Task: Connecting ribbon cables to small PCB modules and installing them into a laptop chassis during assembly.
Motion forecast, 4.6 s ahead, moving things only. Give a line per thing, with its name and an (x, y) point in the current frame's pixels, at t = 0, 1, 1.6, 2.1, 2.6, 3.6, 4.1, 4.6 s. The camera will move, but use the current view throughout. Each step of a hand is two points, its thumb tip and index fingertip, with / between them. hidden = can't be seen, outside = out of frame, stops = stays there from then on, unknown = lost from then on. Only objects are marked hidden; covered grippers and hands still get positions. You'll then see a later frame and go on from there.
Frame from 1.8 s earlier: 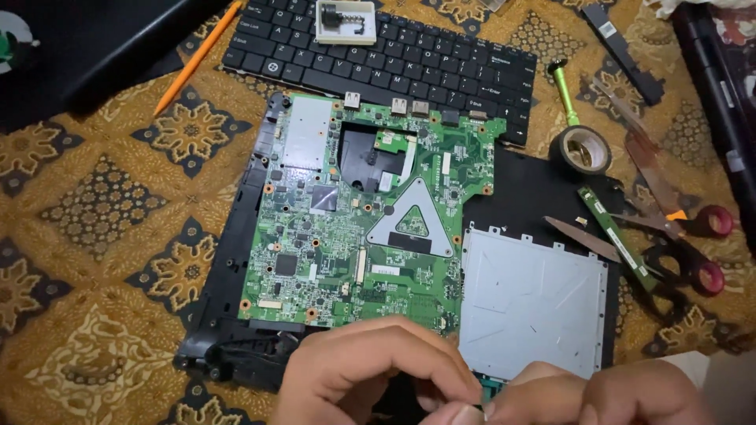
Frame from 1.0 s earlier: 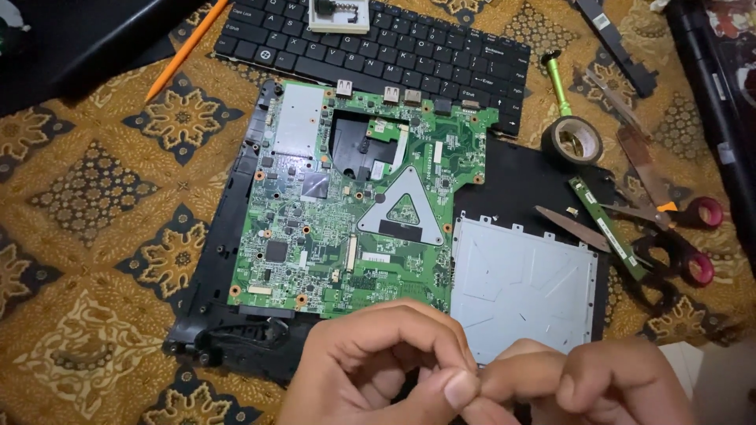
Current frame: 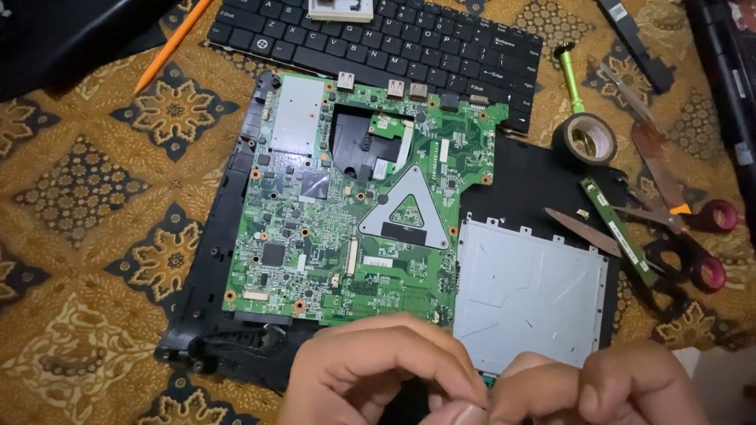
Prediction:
white ribbon cable: (486, 414) (485, 413) (543, 400) (573, 394) (535, 339) (367, 172) (368, 178) (377, 174)
narrow green circuit board: (618, 230) (618, 230) (618, 230) (618, 230) (618, 230) (618, 230) (613, 237) (563, 180)
left hand: (474, 407)/(476, 378) (456, 383)/(478, 369) (457, 378)/(482, 361) outside (495, 414)/(506, 417) (379, 215)/(378, 227) (377, 224)/(380, 238) (383, 227)/(388, 240)

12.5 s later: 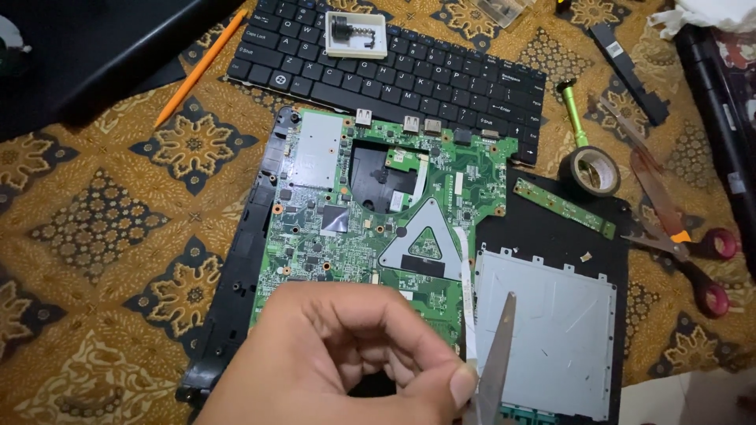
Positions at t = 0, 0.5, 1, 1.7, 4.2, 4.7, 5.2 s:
white ribbon cable: (468, 301) (478, 317) (489, 334) (469, 421) (469, 403) (477, 410) (482, 415)
black-handled scissors: hidden (641, 361) (682, 259) stops
left hand: (469, 374)/(467, 371) (487, 397)/(484, 396) (484, 405)/(486, 398) outside/(416, 418) (464, 379)/(474, 366) (471, 382)/(485, 373) (475, 395)/(483, 370)

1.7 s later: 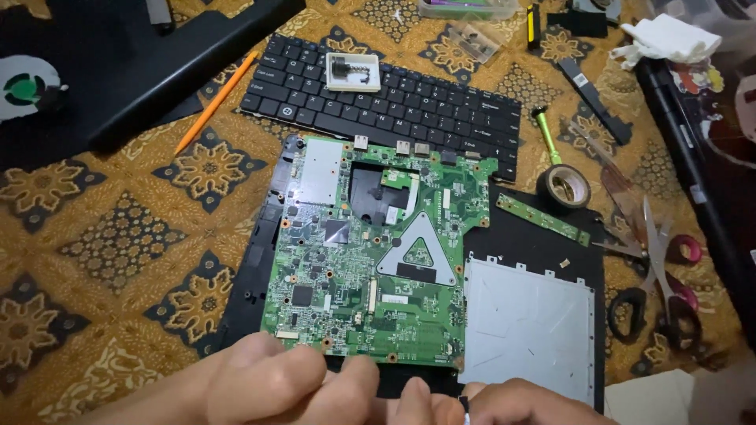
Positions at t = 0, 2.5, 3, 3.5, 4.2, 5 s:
white ribbon cable: (465, 416) (462, 385) (468, 389) (473, 395) (479, 404) (484, 373)
left hand: outside/(416, 395) (456, 364)/(465, 355) (462, 364)/(475, 359) (465, 373)/(473, 356) (468, 386)/(478, 377) (422, 371)/(419, 335)

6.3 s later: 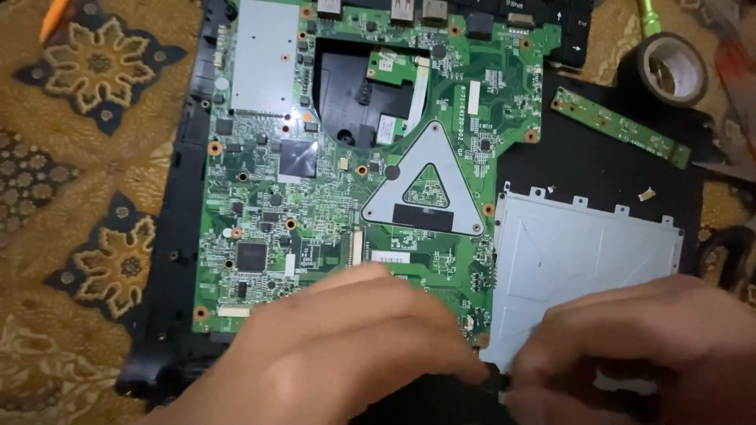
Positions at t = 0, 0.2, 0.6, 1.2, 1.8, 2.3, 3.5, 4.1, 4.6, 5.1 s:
white ribbon cable: (577, 381) (604, 400) (618, 410) (573, 412) (569, 397) (568, 405) (502, 336) (496, 336) (492, 337) (489, 337)
left hand: outside/(490, 353) outside/(504, 387) outside/(505, 415) (490, 395)/(474, 423) (494, 423)/(501, 393) (497, 394)/outside (460, 406)/(455, 330) (458, 379)/(453, 335) (465, 374)/(462, 339) (472, 383)/(474, 351)

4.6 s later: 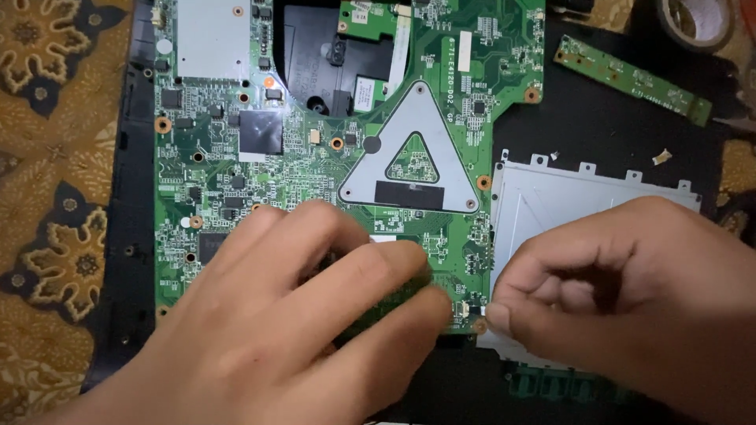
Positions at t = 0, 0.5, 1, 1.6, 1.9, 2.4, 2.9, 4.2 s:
left hand: (452, 359)/(449, 319) (460, 367)/(463, 331) (466, 372)/(479, 342) (458, 315)/(466, 318) (467, 301)/(461, 314) (491, 295)/(496, 312) (512, 307)/(504, 327) (475, 259)/(494, 298)
right hand: (491, 308)/(510, 348) (489, 307)/(507, 347) (490, 307)/(510, 348) (493, 311)/(512, 348) (497, 313)/(519, 350) (507, 312)/(513, 345) (503, 306)/(515, 344) (511, 298)/(497, 333)

